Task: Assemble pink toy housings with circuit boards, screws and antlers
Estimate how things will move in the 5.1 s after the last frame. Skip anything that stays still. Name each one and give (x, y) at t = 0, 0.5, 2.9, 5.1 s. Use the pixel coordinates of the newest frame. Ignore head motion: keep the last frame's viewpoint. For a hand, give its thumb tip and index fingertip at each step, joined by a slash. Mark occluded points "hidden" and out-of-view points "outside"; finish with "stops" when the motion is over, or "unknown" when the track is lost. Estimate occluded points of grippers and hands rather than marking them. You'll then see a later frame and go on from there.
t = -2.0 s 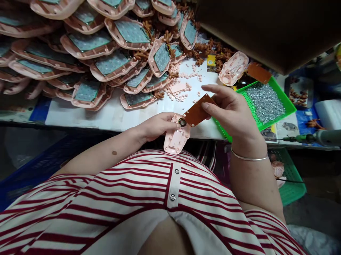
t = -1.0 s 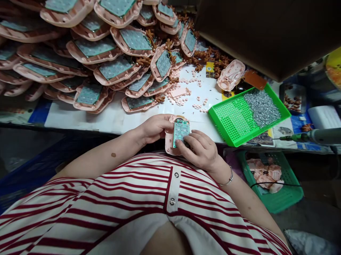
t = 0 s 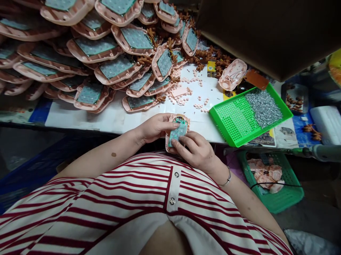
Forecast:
pink toy housing: (177, 134) (177, 134) (202, 137) (203, 133)
green and brown circuit board: (178, 132) (177, 135) (202, 136) (204, 132)
electric screwdriver: (326, 152) (326, 152) outside hidden
left hand: (182, 127)/(184, 125) (183, 130)/(187, 122) (211, 141)/(212, 131) (214, 135)/(212, 125)
right hand: (171, 148)/(174, 141) (171, 150)/(178, 123) outside unknown

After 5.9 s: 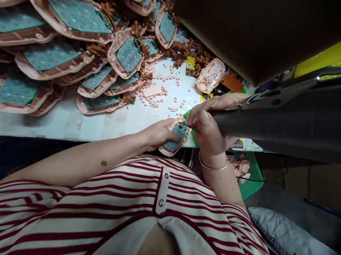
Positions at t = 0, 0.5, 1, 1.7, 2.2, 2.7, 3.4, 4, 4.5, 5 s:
pink toy housing: (175, 137) (175, 138) (175, 138) (171, 126) (170, 127) (169, 127) (170, 126) (148, 122) (149, 119) (145, 116)
green and brown circuit board: (175, 137) (175, 137) (175, 137) (171, 125) (170, 126) (170, 126) (171, 126) (148, 122) (150, 119) (145, 115)
electric screwdriver: (278, 121) (301, 124) (299, 110) (293, 142) (272, 182) (264, 183) hidden hidden hidden hidden
left hand: (183, 141)/(184, 129) (183, 140)/(185, 131) (183, 141)/(185, 131) (178, 129)/(178, 116) (178, 130)/(179, 116) (179, 129)/(178, 118) (178, 130)/(180, 117) (154, 123)/(160, 109) (155, 119)/(162, 108) (150, 115)/(156, 104)

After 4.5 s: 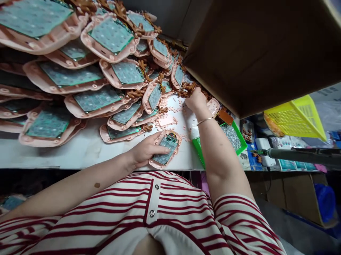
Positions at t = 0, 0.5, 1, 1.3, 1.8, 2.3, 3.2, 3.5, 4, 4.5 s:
pink toy housing: (165, 149) (162, 148) (157, 163) (152, 163) (157, 164) (156, 168) (160, 174) (159, 173) (160, 169) (164, 98)
green and brown circuit board: (166, 149) (162, 147) (157, 162) (152, 161) (157, 163) (157, 168) (160, 174) (160, 173) (161, 169) (163, 95)
brown toy antlers: hidden (203, 111) (183, 140) (195, 138) (177, 141) (173, 147) (174, 159) (172, 158) (174, 151) (179, 76)
left hand: (173, 152)/(174, 138) (169, 148)/(170, 136) (165, 165)/(171, 147) (159, 163)/(166, 150) (167, 166)/(169, 150) (165, 171)/(169, 158) (167, 178)/(173, 168) (167, 177)/(171, 165) (169, 174)/(171, 160) (168, 101)/(168, 59)
right hand: (189, 101)/(192, 93) (203, 114)/(204, 107) (182, 142)/(177, 134) (192, 141)/(189, 135) (179, 148)/(179, 142) (177, 151)/(175, 145) (172, 151)/(171, 143) (170, 153)/(170, 143) (183, 148)/(179, 135) (195, 155)/(192, 147)

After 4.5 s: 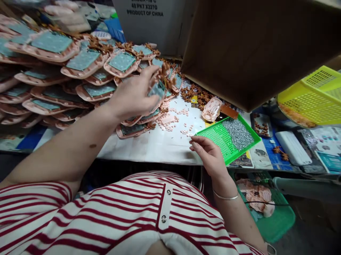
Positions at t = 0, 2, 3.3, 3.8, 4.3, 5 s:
pink toy housing: (156, 92) (150, 86) stops
green and brown circuit board: (157, 91) (150, 83) stops
pink toy housing: (212, 109) (187, 151) (156, 165) (139, 151) (133, 147) (152, 161)
green and brown circuit board: (229, 112) (229, 112) (229, 112) (229, 112) (156, 148) (154, 165)
left hand: (161, 96)/(159, 67) (172, 147)/(185, 127) (148, 143)/(161, 142) (143, 156)/(150, 136) (140, 163)/(144, 125) (154, 148)/(169, 145)
right hand: (193, 142)/(191, 138) (180, 140)/(176, 118) (165, 144)/(161, 142) (170, 141)/(170, 135) (166, 145)/(167, 139) (161, 145)/(163, 139)

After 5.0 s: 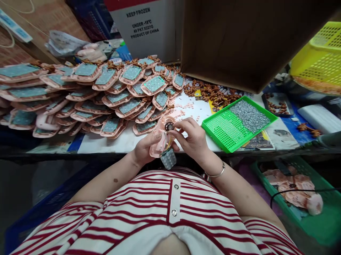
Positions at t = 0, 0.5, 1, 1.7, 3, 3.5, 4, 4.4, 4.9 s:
pink toy housing: (161, 137) (163, 136) (164, 141) (163, 141) (167, 150) (167, 150) (166, 150) (167, 149) (170, 151)
green and brown circuit board: (168, 158) (173, 155) (182, 159) (171, 148) (173, 124) (175, 129) (176, 133) (183, 134) (174, 130)
left hand: (163, 132)/(177, 133) (164, 133)/(172, 120) (166, 137)/(177, 128) (171, 131)/(172, 130) (177, 140)/(175, 139) (177, 140)/(175, 139) (177, 139)/(174, 138) (177, 141)/(175, 138) (175, 143)/(175, 140)
right hand: (170, 130)/(171, 127) (174, 131)/(171, 124) (173, 131)/(171, 124) (167, 137)/(168, 122) (177, 116)/(174, 110) (183, 136)/(182, 133) (184, 138)/(184, 135) (191, 131)/(191, 125) (182, 125)/(179, 123)

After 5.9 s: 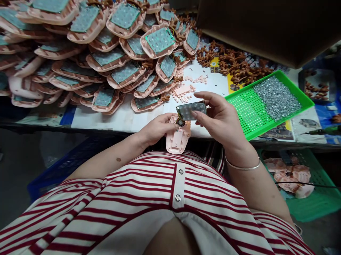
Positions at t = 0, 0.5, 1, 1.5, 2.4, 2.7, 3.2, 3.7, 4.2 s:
pink toy housing: (177, 135) (177, 134) (177, 132) (176, 128) (174, 128) (177, 132) stops
green and brown circuit board: (191, 111) (192, 104) (187, 111) (179, 119) (180, 126) (191, 111) (182, 123) (180, 130) (178, 131)
left hand: (183, 127)/(184, 121) (184, 125)/(183, 120) (182, 123)/(184, 119) (179, 120)/(183, 113) (178, 119)/(180, 112) (182, 125)/(185, 118) (183, 123)/(185, 118) (183, 122)/(186, 116) (178, 125)/(184, 117)
right hand: (191, 110)/(190, 94) (197, 101)/(187, 85) (191, 110)/(187, 102) (180, 129)/(176, 125) (185, 133)/(181, 129) (194, 104)/(197, 106) (187, 129)/(181, 125) (176, 143)/(175, 141) (177, 145)/(174, 143)

